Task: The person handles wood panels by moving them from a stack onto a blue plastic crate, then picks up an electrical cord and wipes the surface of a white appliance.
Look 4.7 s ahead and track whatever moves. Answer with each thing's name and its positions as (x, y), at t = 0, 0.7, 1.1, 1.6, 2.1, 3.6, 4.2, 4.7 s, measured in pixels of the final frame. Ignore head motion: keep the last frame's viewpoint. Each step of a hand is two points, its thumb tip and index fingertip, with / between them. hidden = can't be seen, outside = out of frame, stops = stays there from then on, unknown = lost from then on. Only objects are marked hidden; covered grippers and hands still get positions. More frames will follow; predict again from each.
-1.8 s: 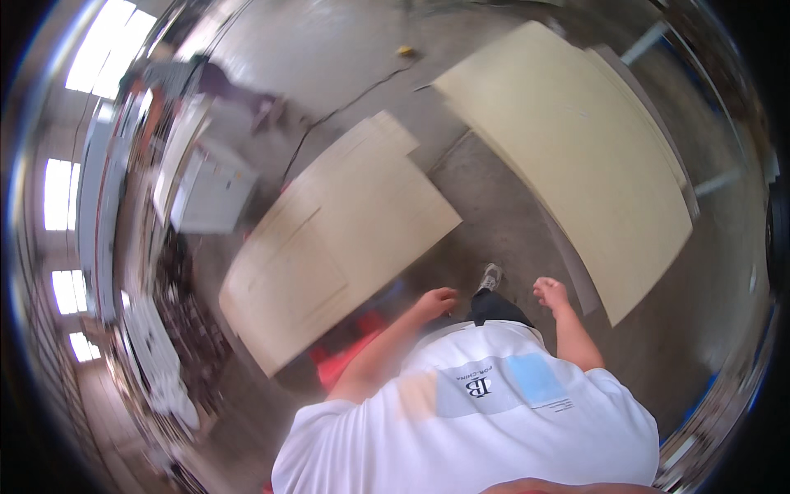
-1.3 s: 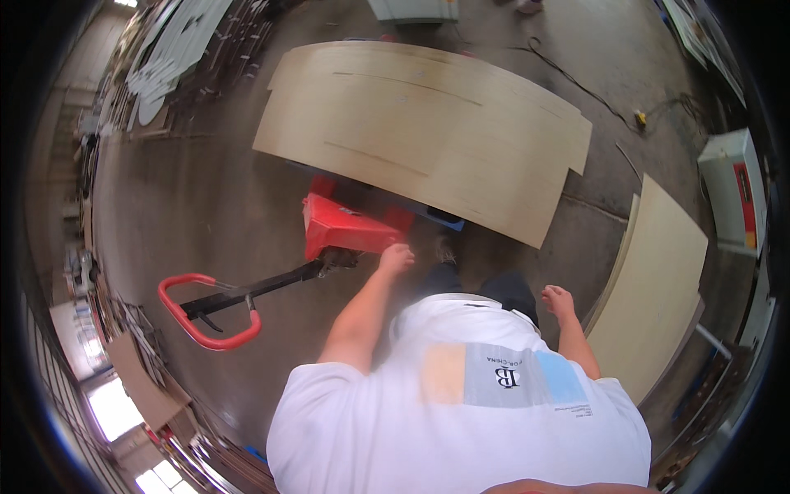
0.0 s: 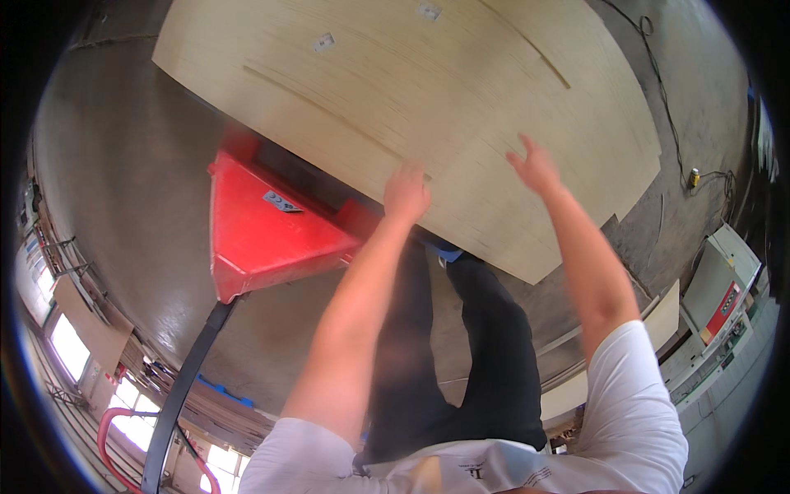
bunch of small narrow plywood panels: (395, 62) (387, 82) (376, 80) (399, 53) (396, 62) (488, 182) (550, 289) (548, 354)
left hand: (423, 184)/(421, 164) (340, 199)/(344, 201) (313, 196)/(322, 191) (366, 152)/(362, 161) (381, 142)/(374, 150) (423, 255)/(416, 243) (440, 287)/(441, 272) (443, 331)/(447, 305)
right hand: (510, 155)/(525, 135) (468, 144)/(475, 117) (532, 55)/(557, 43) (513, 110)/(537, 92) (512, 117)/(535, 105) (532, 275)/(525, 270) (572, 332)/(565, 319) (570, 349)/(557, 331)

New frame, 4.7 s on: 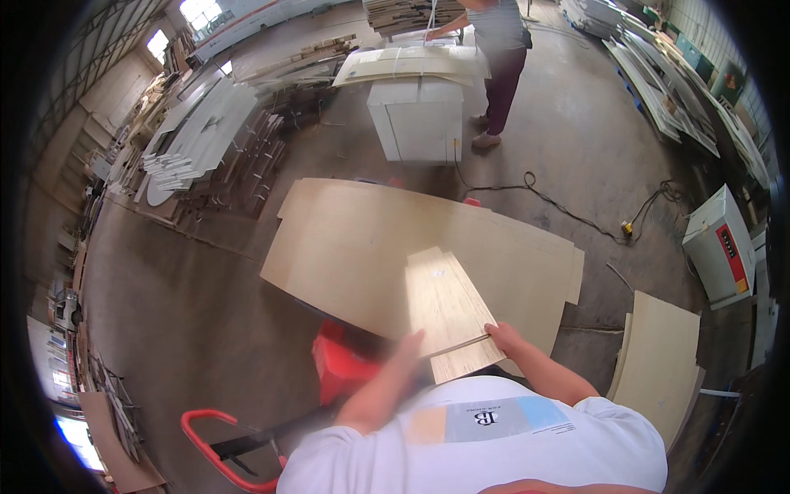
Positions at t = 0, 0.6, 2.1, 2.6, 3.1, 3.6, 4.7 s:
bunch of small narrow plywood panels: (447, 309) (428, 309) (471, 306) (470, 305) (449, 301) (429, 270) (395, 317)
right hand: (487, 327)/(487, 332) (474, 331)/(475, 338) (522, 307)/(529, 314) (528, 309)/(539, 316) (523, 313)/(537, 319) (526, 307)/(536, 307) (509, 407)/(515, 405)

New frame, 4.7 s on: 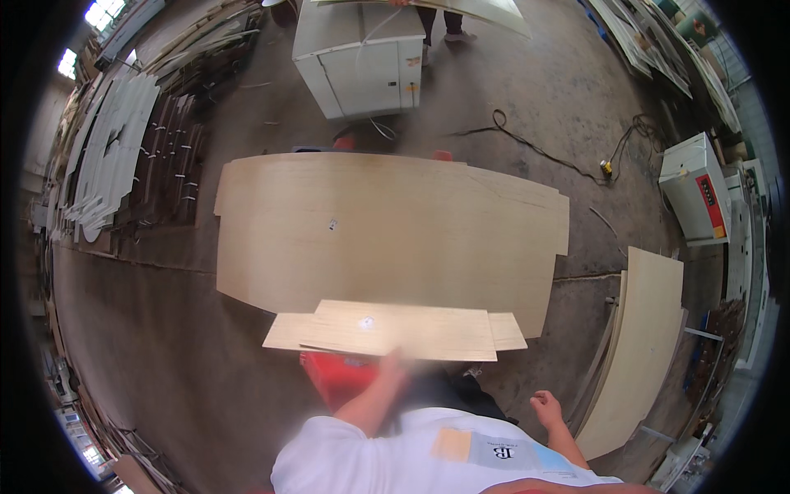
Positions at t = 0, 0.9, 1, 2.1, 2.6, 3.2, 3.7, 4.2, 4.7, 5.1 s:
bunch of small narrow plywood panels: (395, 331) (364, 35) (361, 36) hidden hidden hidden hidden hidden hidden hidden
large notched plywood sheet: (389, 235) (389, 235) (389, 235) (408, 261) (413, 262) (435, 305) (462, 304) (569, 333) (654, 438) (664, 439)
left hand: (400, 347)/(401, 344) (382, 62)/(383, 65) (413, 89)/(415, 91) (402, 328)/(397, 333) (402, 336)/(400, 337) (443, 369)/(443, 366) (309, 361)/(320, 350) (295, 357)/(301, 338) (551, 483)/(554, 442) (667, 401)/(670, 386)
right hand: (533, 401)/(537, 395) (532, 414)/(534, 409) (525, 416)/(527, 412) (510, 391)/(512, 391) (506, 391)/(508, 392) (534, 364)/(523, 363) (566, 359)/(562, 353) (630, 373)/(626, 365) (648, 480)/(651, 472) outside

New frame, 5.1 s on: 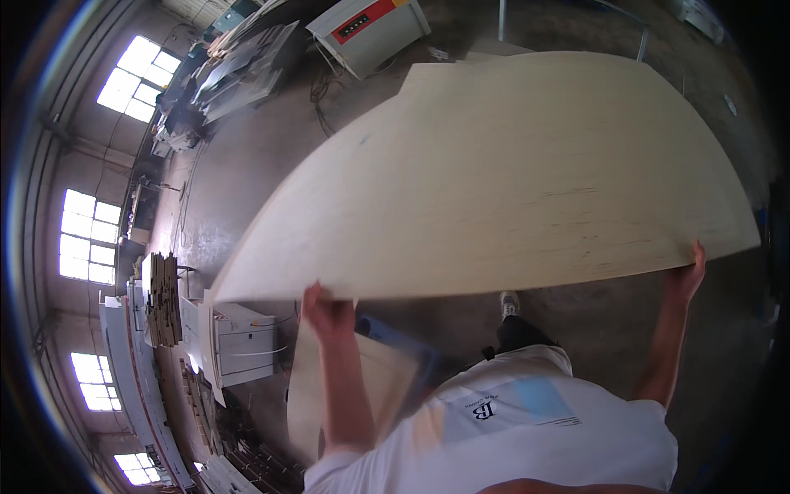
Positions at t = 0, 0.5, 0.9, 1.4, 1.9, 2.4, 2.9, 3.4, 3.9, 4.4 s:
large notched plywood sheet: (494, 179) (530, 154) (438, 115) stops
long narrow plywood strip: (305, 370) (305, 370) (305, 370) (305, 370) (305, 370) (331, 332) (300, 324) (270, 319) (292, 289) (407, 222)
left hand: (318, 284)/(320, 266) (474, 282)/(476, 277) (430, 344)/(429, 339) (403, 373)/(404, 369) (398, 344)/(398, 344) (395, 339)/(396, 339) (404, 331)/(407, 330) (351, 370)/(357, 360) (319, 398)/(320, 387) (325, 337)/(323, 324)
right hand: (695, 243)/(688, 232) (626, 263)/(622, 271) (527, 284)/(529, 285) (434, 275)/(440, 274) (372, 283)/(381, 284) (359, 267)/(366, 270) (318, 276)/(322, 275) (273, 239)/(277, 238) (340, 110)/(356, 105) (641, 124)/(631, 122)

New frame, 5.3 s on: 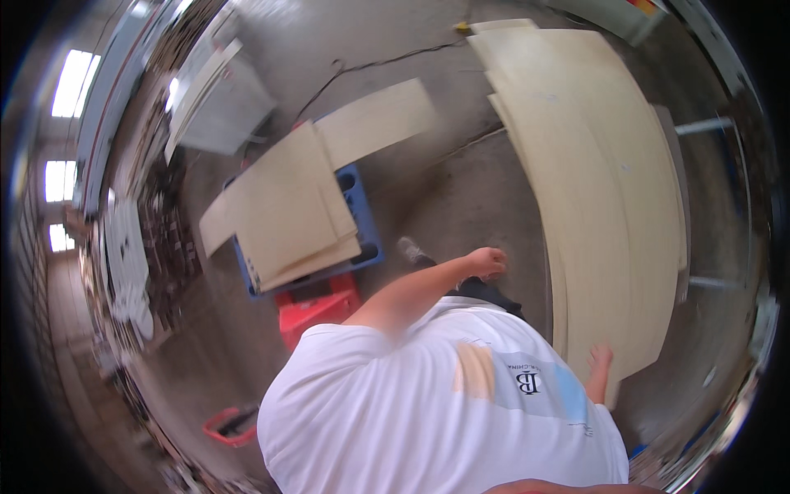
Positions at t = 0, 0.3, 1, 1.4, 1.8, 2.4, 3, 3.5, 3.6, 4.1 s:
small rectangular plywood panel: (286, 212) (286, 212) (286, 212) (291, 230) (299, 220) (248, 218) (221, 89) hidden hidden hidden
bunch of square plywood panels with stickers: (294, 198) (294, 198) (294, 198) (294, 198) (294, 198) (294, 198) (294, 198) (294, 198) (283, 207) (297, 215)
left hand: (500, 269)/(502, 263) (383, 264)/(384, 259) (358, 263)/(361, 261) (342, 244)/(346, 248) (330, 237)/(335, 256) (280, 228)/(279, 230) (225, 102)/(226, 105) (369, 233)/(372, 234) (369, 242)/(372, 242) (351, 234)/(363, 248)
right hand: (604, 342)/(600, 343) (507, 225)/(507, 223) (386, 187)/(385, 182) (371, 178)/(366, 173) (360, 175)/(356, 171) (365, 183)/(367, 178) (365, 175)/(368, 174) (360, 171)/(361, 168) (358, 168)/(358, 166) (353, 174)/(351, 171)

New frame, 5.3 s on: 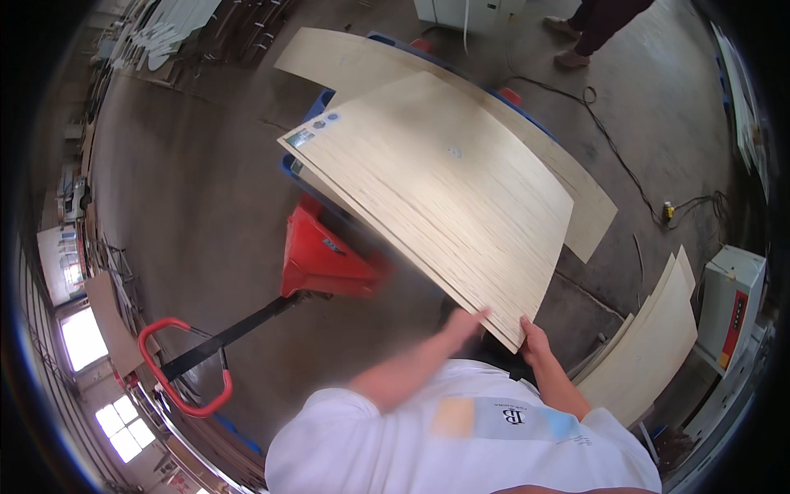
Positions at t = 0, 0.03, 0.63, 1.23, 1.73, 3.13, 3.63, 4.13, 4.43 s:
bunch of square plywood panels with stickers: (444, 191) (446, 195) (553, 254) (599, 414) (583, 416) stops
bunch of square plywood panels with stickers: (311, 183) (311, 183) (311, 183) (311, 183) (311, 183) (406, 184) (374, 275) (421, 313) (495, 389)
left hand: (482, 303)/(480, 305) (469, 295)/(468, 298) (431, 239)/(442, 234) (597, 392)/(600, 393) (490, 386)/(493, 379) (419, 278)/(418, 278) (454, 359)/(455, 360) (366, 266)/(371, 261) (379, 319)/(384, 308)
right hand: (524, 317)/(515, 317) (526, 320)/(517, 320) (621, 392)/(614, 380) outside (500, 441)/(499, 438) (464, 372)/(462, 370) (468, 343)/(468, 343) (520, 383)/(514, 389) (547, 433)/(544, 428)

